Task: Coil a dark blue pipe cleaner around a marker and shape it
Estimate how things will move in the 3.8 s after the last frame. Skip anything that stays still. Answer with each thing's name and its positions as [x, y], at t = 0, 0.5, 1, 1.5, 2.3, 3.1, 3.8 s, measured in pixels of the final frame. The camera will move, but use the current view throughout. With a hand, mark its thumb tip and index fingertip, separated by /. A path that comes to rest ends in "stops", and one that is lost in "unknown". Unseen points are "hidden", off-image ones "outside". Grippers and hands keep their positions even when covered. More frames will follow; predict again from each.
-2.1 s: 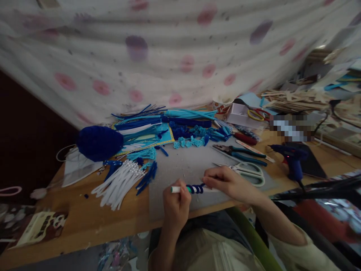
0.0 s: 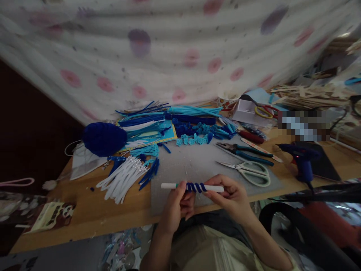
white marker with green band: [192, 187] [196, 184] [202, 190] [205, 189] [204, 188] [211, 188] [217, 186]
dark blue pipe cleaner: [195, 187] [198, 184] [203, 190] [207, 190] [201, 187] [209, 188] [211, 189]
left hand: [185, 180]/[186, 200] [187, 178]/[183, 201] [190, 184]/[186, 205] [197, 183]/[192, 204] [196, 181]/[195, 209] unknown
right hand: [204, 191]/[205, 189] [206, 189]/[206, 182] [213, 190]/[214, 192] [206, 193]/[205, 195] [198, 191]/[197, 186] [206, 192]/[204, 187] [211, 182]/[210, 191]

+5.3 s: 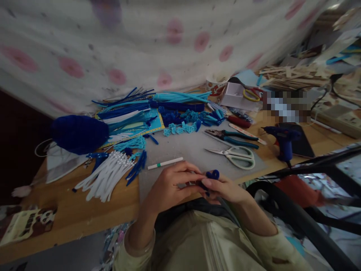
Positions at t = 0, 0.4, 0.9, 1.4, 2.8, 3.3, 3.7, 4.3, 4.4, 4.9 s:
dark blue pipe cleaner: [211, 177] [208, 185] [200, 183] [198, 182] [188, 189] [190, 188] [181, 184] [188, 182] [189, 183] [192, 190]
left hand: [204, 189]/[208, 180] [203, 195]/[201, 190] [200, 192]/[198, 188] [198, 183]/[200, 176] [187, 189]/[186, 184] [185, 190]/[191, 185] [177, 177]/[185, 182] [186, 176]/[192, 175] [183, 178]/[188, 174] [188, 194]/[190, 193]
right hand: [205, 181]/[206, 192] [206, 167]/[206, 194] [206, 182]/[203, 186] [207, 182]/[197, 185] [203, 192]/[193, 189] [202, 192]/[196, 193] [201, 197]/[193, 193] [198, 204]/[184, 204] [195, 203]/[186, 205] [192, 197]/[198, 206]

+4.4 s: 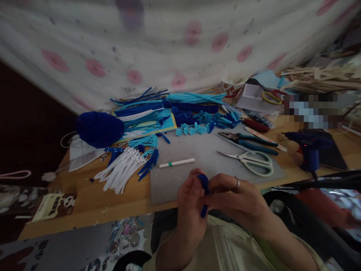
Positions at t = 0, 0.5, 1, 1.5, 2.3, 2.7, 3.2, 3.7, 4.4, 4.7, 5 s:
dark blue pipe cleaner: [204, 184] [208, 191] [210, 190] [211, 191] [217, 196] [205, 192] [206, 189] [208, 189] [204, 184] [207, 187] [213, 183]
left hand: [199, 178]/[202, 174] [204, 194]/[205, 193] [201, 197]/[211, 189] [203, 195]/[208, 192] [209, 200]/[216, 199] [204, 186]/[204, 193] [203, 192]/[204, 190] [206, 193]/[205, 185] [215, 198]/[206, 174] [212, 190]/[206, 190] [208, 186]/[209, 188]
right hand: [210, 204]/[200, 205] [208, 198]/[214, 207] [214, 192]/[219, 197] [218, 207]/[218, 201] [217, 207]/[207, 189] [216, 197]/[214, 209] [211, 189]/[214, 200] [214, 187]/[214, 202] [211, 185]/[212, 197] [212, 181]/[221, 201] [214, 176]/[226, 195]

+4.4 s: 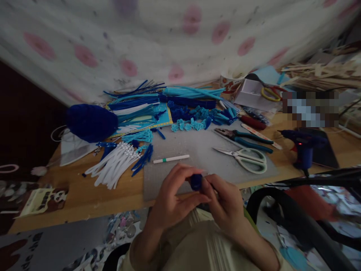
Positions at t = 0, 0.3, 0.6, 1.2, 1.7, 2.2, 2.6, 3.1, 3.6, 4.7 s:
dark blue pipe cleaner: [196, 181] [199, 184] [205, 180] [202, 178] [200, 176] [201, 178] [207, 180] [202, 181] [197, 182] [204, 183]
left hand: [206, 195]/[198, 172] [204, 188]/[198, 187] [200, 183]/[202, 185] [202, 183]/[203, 188] [200, 168]/[197, 179] [204, 179]/[203, 181] [206, 190]/[205, 171] [202, 181]/[198, 187] [203, 187]/[195, 192] [198, 183]/[199, 180]
right hand: [203, 182]/[203, 195] [204, 179]/[213, 198] [207, 173]/[217, 192] [202, 174]/[210, 194] [204, 171]/[202, 185] [208, 171]/[210, 185] [208, 176]/[215, 186] [204, 179]/[213, 192] [202, 175]/[210, 192] [204, 173]/[209, 187]

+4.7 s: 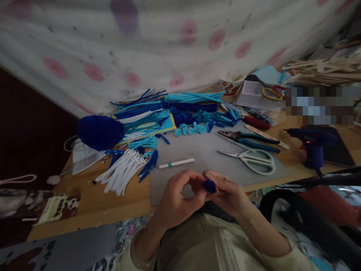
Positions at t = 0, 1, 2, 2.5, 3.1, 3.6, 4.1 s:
dark blue pipe cleaner: [209, 186] [207, 176] [201, 178] [201, 181] [197, 177] [192, 183] [195, 183]
left hand: [204, 186]/[205, 184] [201, 175]/[201, 182] [198, 188]/[197, 193] [190, 184]/[197, 177] [197, 175]/[195, 170] [192, 172]/[192, 182] [192, 172]/[197, 187]
right hand: [208, 176]/[215, 190] [205, 180]/[199, 178] [201, 181]/[209, 191] [205, 183]/[203, 190] [199, 182]/[202, 192] [201, 185]/[193, 186] [204, 190]/[194, 191]

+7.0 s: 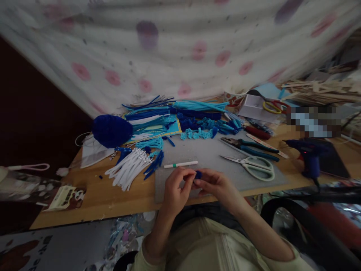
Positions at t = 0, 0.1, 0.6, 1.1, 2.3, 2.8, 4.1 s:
dark blue pipe cleaner: [198, 175] [199, 175] [207, 177] [207, 179] [200, 171] [205, 174] [203, 171]
left hand: [193, 176]/[196, 176] [194, 177]/[199, 176] [202, 182]/[206, 181] [203, 182]/[204, 184] [200, 179]/[196, 186] [199, 173]/[199, 185] [197, 165]/[199, 172]
right hand: [195, 180]/[191, 175] [194, 181]/[192, 178] [203, 187]/[202, 187] [206, 185]/[202, 187] [201, 168]/[198, 176] [206, 166]/[203, 178] [209, 168]/[205, 173]

